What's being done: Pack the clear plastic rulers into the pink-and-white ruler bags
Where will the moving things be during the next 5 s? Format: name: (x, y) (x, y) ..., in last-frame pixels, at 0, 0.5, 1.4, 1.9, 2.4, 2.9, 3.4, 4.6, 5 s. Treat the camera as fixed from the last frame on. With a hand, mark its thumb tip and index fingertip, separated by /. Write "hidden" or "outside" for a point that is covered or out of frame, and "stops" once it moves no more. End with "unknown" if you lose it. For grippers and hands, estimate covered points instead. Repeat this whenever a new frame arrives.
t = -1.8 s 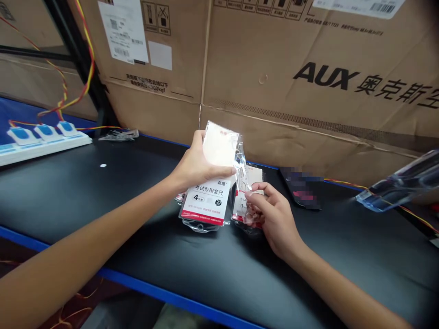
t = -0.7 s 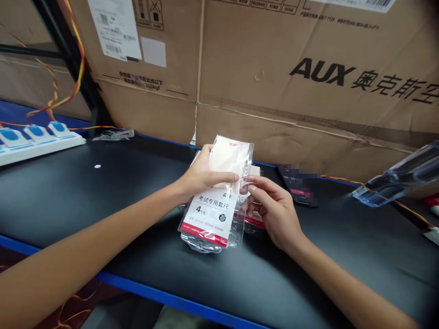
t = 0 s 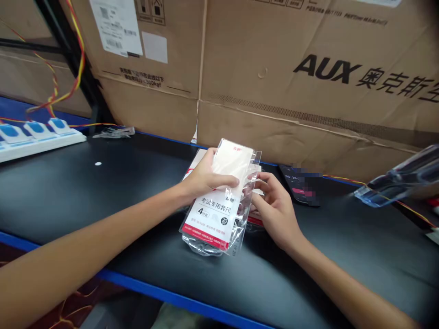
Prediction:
pink-and-white ruler bag: (221, 198) (219, 194) (220, 188) (221, 174) (212, 188) (213, 187) (214, 185) (216, 181) (217, 183)
clear plastic stencil ruler: (244, 210) (235, 233) (259, 261) (248, 210) (229, 205) (236, 208) (238, 215) (241, 210) (240, 203)
left hand: (240, 182)/(227, 157) (239, 179)/(225, 154) (232, 183)/(224, 156) (260, 190)/(251, 196) (219, 172)/(209, 171) (228, 191)/(209, 177) (220, 183)/(209, 183) (217, 180)/(213, 178) (219, 182)/(213, 178)
right hand: (247, 192)/(250, 180) (252, 191)/(250, 189) (249, 184)/(256, 180) (263, 174)/(269, 168) (230, 209)/(232, 222) (234, 207)/(234, 215) (236, 209)/(233, 196) (239, 206)/(239, 195) (243, 203)/(242, 191)

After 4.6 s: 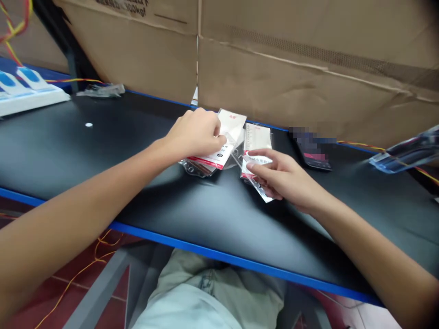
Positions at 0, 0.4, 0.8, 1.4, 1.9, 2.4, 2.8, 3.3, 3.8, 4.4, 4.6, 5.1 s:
pink-and-white ruler bag: (221, 142) (222, 144) (222, 145) (227, 145) (223, 144) (223, 145) (221, 148) (229, 149) (240, 147) (240, 157) (250, 173) (257, 151)
clear plastic stencil ruler: (248, 171) (247, 163) (241, 162) (243, 163) (237, 161) (233, 155) (230, 154) hidden hidden hidden hidden hidden
left hand: (221, 141)/(216, 139) (224, 142)/(217, 140) (231, 146)/(219, 142) (238, 153)/(225, 141) (234, 150)/(225, 141) (229, 143)/(228, 137) (226, 141)/(227, 144) (236, 146)/(239, 150) (236, 135)/(239, 138) (251, 142)/(258, 133) (263, 157)/(273, 142) (237, 156)/(241, 147)
right hand: (247, 165)/(246, 157) (251, 162)/(250, 150) (248, 166)/(244, 151) (248, 166)/(246, 153) (244, 164)/(246, 154) (244, 171)/(244, 152) (239, 174)/(241, 157) (236, 178)/(236, 168) (235, 186)/(219, 171) (265, 141)/(269, 131) (265, 142)/(255, 149) (272, 147)/(272, 144)

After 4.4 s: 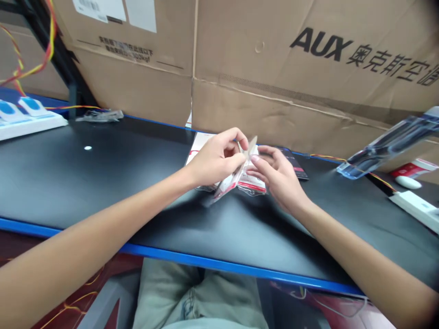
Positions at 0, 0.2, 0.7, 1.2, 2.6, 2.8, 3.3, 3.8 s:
pink-and-white ruler bag: (235, 172) (245, 184) (250, 166) (246, 168) (235, 153) (236, 149) (237, 152) (233, 151)
pink-and-white ruler bag: hidden hidden (224, 153) (208, 153) (189, 154) stops
clear plastic stencil ruler: hidden hidden hidden hidden hidden (257, 158) (264, 163) (270, 183)
left hand: (243, 160)/(247, 153) (253, 171)/(259, 159) (231, 171)/(233, 163) (222, 164)/(215, 158) (239, 174)/(241, 170) (233, 163)/(240, 163) (235, 171)/(239, 166) (235, 171)/(239, 165)
right hand: (253, 158)/(255, 150) (253, 159)/(246, 165) (259, 163)/(259, 160) (254, 172)/(260, 158) (248, 173)/(242, 163) (247, 174)/(243, 166) (254, 173)/(248, 169) (260, 172)/(252, 169)

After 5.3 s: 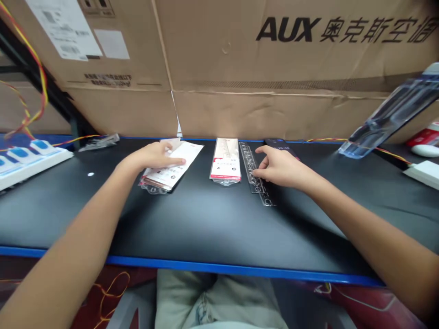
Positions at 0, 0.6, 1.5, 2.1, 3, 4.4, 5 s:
pink-and-white ruler bag: (175, 165) (193, 175) (187, 172) (185, 173) (219, 169) (226, 167) (210, 155)
clear plastic stencil ruler: (250, 164) (251, 163) (248, 150) (242, 150) hidden (298, 103) (217, 157)
left hand: (187, 161)/(175, 148) (206, 169)/(197, 160) (202, 163)/(190, 149) (198, 159)/(194, 145) (215, 142)/(208, 140) (230, 165)/(230, 157) (217, 152)/(209, 144)
right hand: (255, 172)/(255, 154) (253, 172)/(254, 158) (260, 158)/(257, 147) (252, 157)/(243, 151) (242, 156)/(243, 161) (248, 159)/(249, 134) (229, 191)/(230, 193)

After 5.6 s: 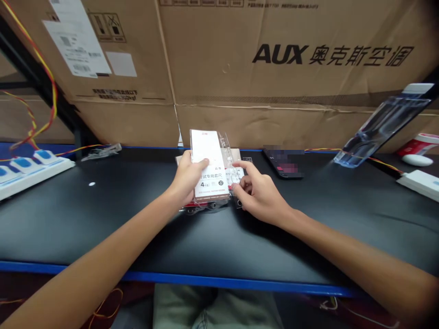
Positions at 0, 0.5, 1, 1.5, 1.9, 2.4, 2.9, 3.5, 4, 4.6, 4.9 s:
pink-and-white ruler bag: (209, 167) (202, 156) (207, 158) (192, 149) (196, 152) (190, 151) (201, 159) (210, 164) (211, 166) (212, 168) (211, 171)
clear plastic stencil ruler: (230, 166) (225, 158) (230, 158) (225, 159) (229, 159) (226, 157) (227, 158) (224, 167) (230, 164) (227, 167) (227, 170)
left hand: (212, 160)/(203, 154) (205, 152)/(200, 143) (221, 164)/(207, 148) (202, 154)/(195, 137) (203, 160)/(199, 143) (198, 156)/(196, 141) (208, 167)/(205, 147) (219, 174)/(213, 153) (216, 176)/(216, 152) (214, 177)/(218, 152) (215, 177)/(216, 157)
right hand: (234, 187)/(230, 169) (235, 179)/(233, 162) (236, 176)/(234, 163) (237, 178)/(233, 164) (239, 176)/(235, 163) (243, 171)/(238, 158) (239, 174)/(235, 163) (231, 182)/(231, 173) (234, 177)/(236, 167) (233, 178)/(236, 169) (231, 180)/(235, 172)

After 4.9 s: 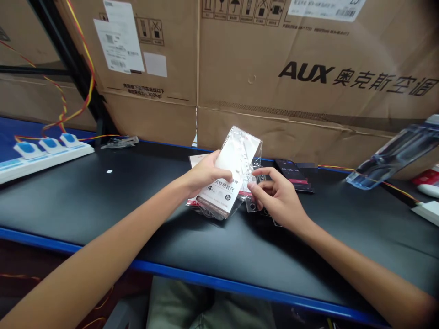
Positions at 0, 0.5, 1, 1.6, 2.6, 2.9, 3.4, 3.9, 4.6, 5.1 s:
pink-and-white ruler bag: (230, 174) (228, 170) (228, 168) (223, 164) (232, 168) (234, 171) (234, 170) (233, 170) (242, 176) (245, 182)
clear plastic stencil ruler: (246, 175) (236, 170) (236, 165) (231, 161) (232, 163) (233, 163) (231, 158) (231, 158) (244, 160) (250, 166)
left hand: (235, 180)/(236, 160) (235, 176)/(233, 158) (236, 170)/(229, 156) (231, 165)/(228, 152) (238, 172)/(235, 157) (240, 173)/(238, 159) (239, 177)/(243, 167) (241, 173)/(243, 164) (246, 184)/(249, 172) (252, 193)/(255, 180)
right hand: (250, 185)/(253, 177) (244, 194)/(243, 176) (249, 184)/(251, 187) (245, 192)/(240, 182) (246, 201)/(253, 198) (247, 203)/(262, 199) (243, 208)/(262, 196) (250, 194)/(256, 182) (271, 172)/(257, 178) (263, 176)/(252, 183)

